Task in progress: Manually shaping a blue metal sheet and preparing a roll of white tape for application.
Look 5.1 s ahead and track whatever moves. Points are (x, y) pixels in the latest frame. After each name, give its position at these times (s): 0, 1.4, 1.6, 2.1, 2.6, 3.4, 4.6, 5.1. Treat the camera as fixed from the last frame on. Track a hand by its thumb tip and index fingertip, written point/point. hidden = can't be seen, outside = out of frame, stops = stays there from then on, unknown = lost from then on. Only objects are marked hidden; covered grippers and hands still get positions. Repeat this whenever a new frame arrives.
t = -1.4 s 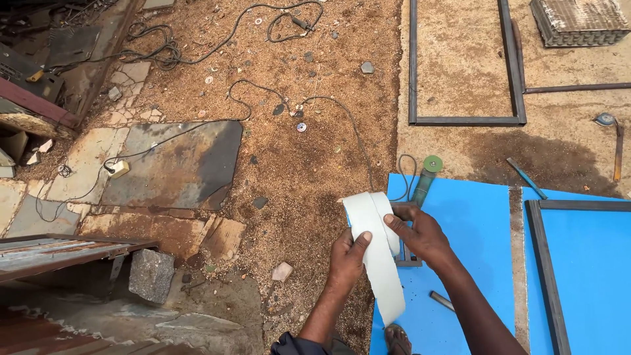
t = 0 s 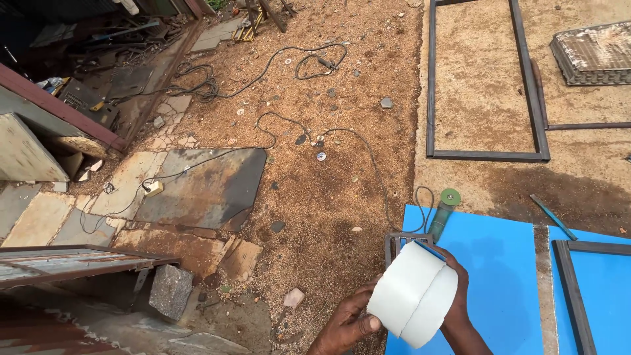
coiled blue and white metal strip: (414, 294) (252, 146) (246, 146) (240, 104) (231, 95) (200, 46) (192, 19) (204, 27)
left hand: (375, 312)/(387, 292) (258, 160)/(244, 145) (230, 144)/(245, 153) (230, 111)/(240, 115) (213, 92)/(219, 94) (207, 57)/(201, 58) (189, 21)/(190, 22) (203, 28)/(206, 31)
right hand: (419, 273)/(422, 251) (255, 138)/(248, 128) (239, 139)/(232, 132) (238, 130)/(228, 128) (247, 101)/(251, 109) (200, 43)/(201, 51) (192, 22)/(194, 28) (216, 16)/(217, 28)

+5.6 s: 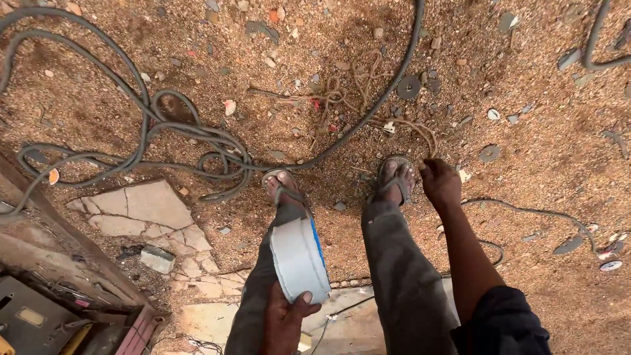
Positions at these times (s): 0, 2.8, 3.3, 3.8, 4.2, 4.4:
coiled blue and white metal strip: (300, 260) (7, 89) (129, 131) (302, 147) outside outside
brown jute rope: (370, 110) (253, 180) (312, 155) (355, 223) (465, 141) (492, 155)
left hand: (307, 294)/(299, 277) outside (105, 112)/(125, 112) (283, 165)/(254, 121) (549, 319)/(564, 257) (585, 354)/(607, 292)

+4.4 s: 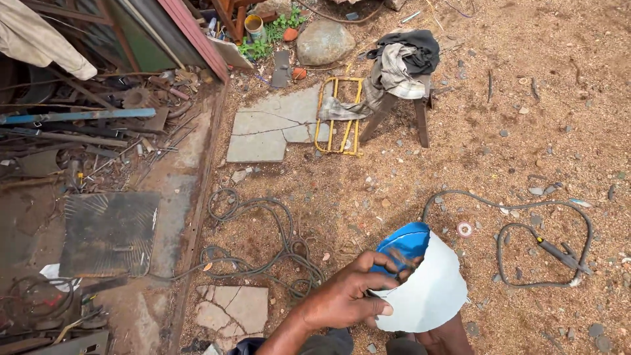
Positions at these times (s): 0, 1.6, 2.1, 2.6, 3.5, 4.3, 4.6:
coiled blue and white metal strip: (422, 280) (369, 276) (370, 283) (390, 278) (447, 327) (404, 269) (396, 263)
brown jute rope: (406, 263) (383, 332) outside outside (429, 326) (416, 299) (419, 299)
left hand: (389, 312)/(400, 293) (347, 340)/(367, 324) (365, 312)/(366, 294) (380, 313)/(378, 295) outside/(431, 350) (402, 344)/(414, 320) (398, 330)/(409, 306)
right hand: (386, 331)/(382, 314) outside unknown

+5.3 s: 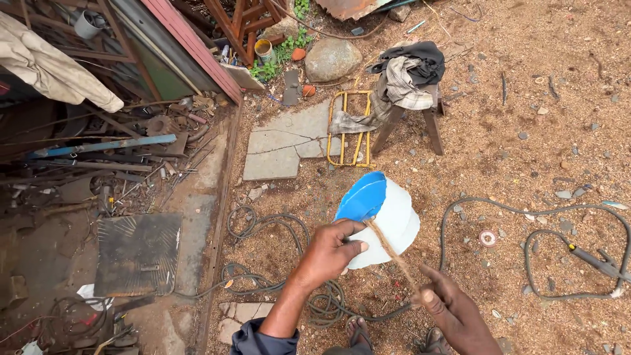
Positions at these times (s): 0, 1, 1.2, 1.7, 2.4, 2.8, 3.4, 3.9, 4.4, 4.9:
coiled blue and white metal strip: (378, 219) (404, 256) (404, 256) (397, 254) (412, 260) (415, 265) (404, 274) (404, 272) (425, 266) (406, 299)
brown jute rope: (393, 256) (393, 264) (394, 261) (399, 259) (393, 270) (399, 268) (404, 276) (396, 294) (383, 301) (391, 294)
left hand: (362, 242)/(364, 228) (373, 265)/(372, 248) (376, 261)/(375, 243) (378, 256)/(373, 240) (392, 267)/(389, 258) (402, 290)/(412, 279) (405, 285)/(401, 275) (392, 275)/(388, 271) (378, 283)/(389, 280) (384, 298)/(394, 291)
right hand: (428, 284)/(425, 265) (403, 272)/(403, 262) (391, 283)/(391, 273) (417, 288)/(410, 280) (406, 290)/(404, 278) (404, 292)/(399, 281) (432, 300)/(427, 301) (415, 304)/(410, 310) (408, 297)/(410, 275) (404, 302)/(403, 290)

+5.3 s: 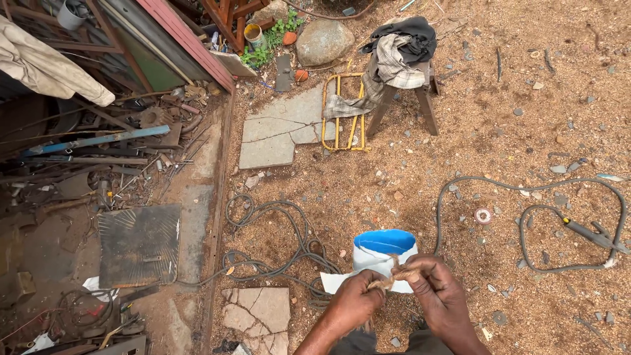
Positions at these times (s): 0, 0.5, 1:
coiled blue and white metal strip: (383, 258) (403, 290) (394, 282)
brown jute rope: (394, 276) (379, 299) (418, 284)
left hand: (381, 292)/(384, 280) (388, 281)/(390, 276) (393, 316)/(405, 289)
right hand: (411, 278)/(407, 271) (389, 311)/(384, 298) (412, 272)/(406, 273)

